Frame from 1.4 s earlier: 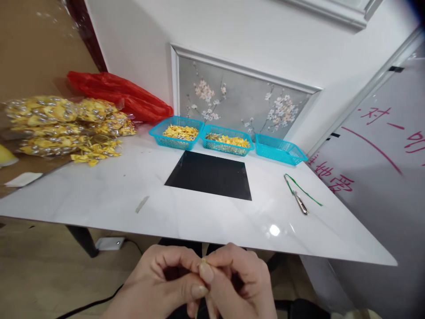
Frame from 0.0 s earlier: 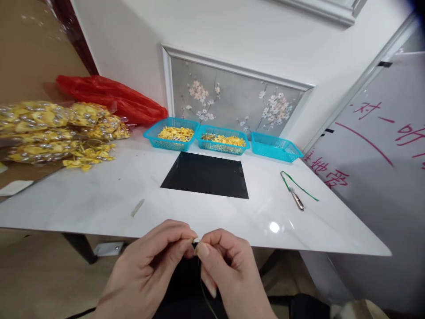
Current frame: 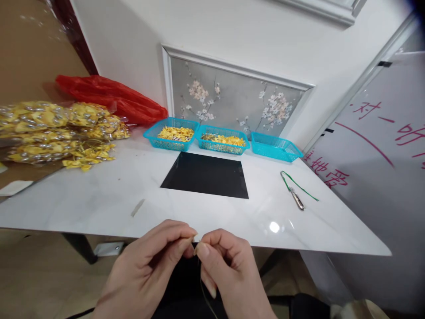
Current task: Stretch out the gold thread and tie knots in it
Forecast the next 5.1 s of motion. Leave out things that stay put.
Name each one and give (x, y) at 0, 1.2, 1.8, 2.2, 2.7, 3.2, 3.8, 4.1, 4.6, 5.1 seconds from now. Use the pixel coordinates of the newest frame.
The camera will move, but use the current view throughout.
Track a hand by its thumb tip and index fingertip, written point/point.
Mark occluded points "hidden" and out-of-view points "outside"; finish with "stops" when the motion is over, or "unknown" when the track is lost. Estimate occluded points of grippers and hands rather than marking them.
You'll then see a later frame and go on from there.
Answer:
gold thread: (203, 290) (197, 289) (184, 233) (199, 214) (208, 209) (217, 201) (221, 202) (214, 211) (203, 224) (234, 211)
left hand: (187, 241)/(196, 235) (189, 233)/(187, 243) (183, 227)/(172, 249) (186, 236)/(183, 259) (187, 239)/(179, 259) (179, 239)/(177, 260) (160, 274)/(145, 283) unknown
right hand: (199, 242)/(196, 261) (203, 245)/(185, 252) (220, 197)/(215, 199) (223, 169)/(214, 171) (250, 130)/(253, 136) (277, 119)/(278, 127) (292, 111)/(296, 120) (301, 95)/(306, 103) (286, 107)/(289, 114) (277, 83)/(276, 91)

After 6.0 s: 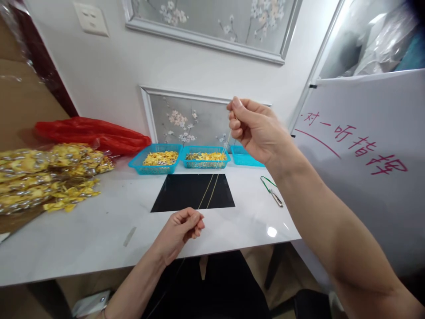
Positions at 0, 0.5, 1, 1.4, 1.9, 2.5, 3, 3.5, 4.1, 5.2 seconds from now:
gold thread: (211, 187) (201, 180) (238, 173) (233, 176) (242, 176) (202, 263) (203, 271) (205, 265) (196, 265) (195, 272)
left hand: (201, 214)/(201, 222) (179, 223)/(178, 233) (226, 238)/(222, 248) (205, 232)/(201, 241) (202, 235)/(199, 246) (195, 268)/(197, 286) (194, 276)/(196, 290) (194, 265)/(194, 284) (204, 283)/(205, 283) (192, 274)/(187, 292)
right hand: (230, 94)/(233, 107) (237, 95)/(244, 106) (267, 45)/(267, 52) (275, 95)/(277, 98) (293, 99)/(295, 106) (201, 236)/(196, 240) (205, 255)/(196, 266) (209, 247)/(206, 258) (210, 260)/(203, 272) (208, 264)/(199, 278)

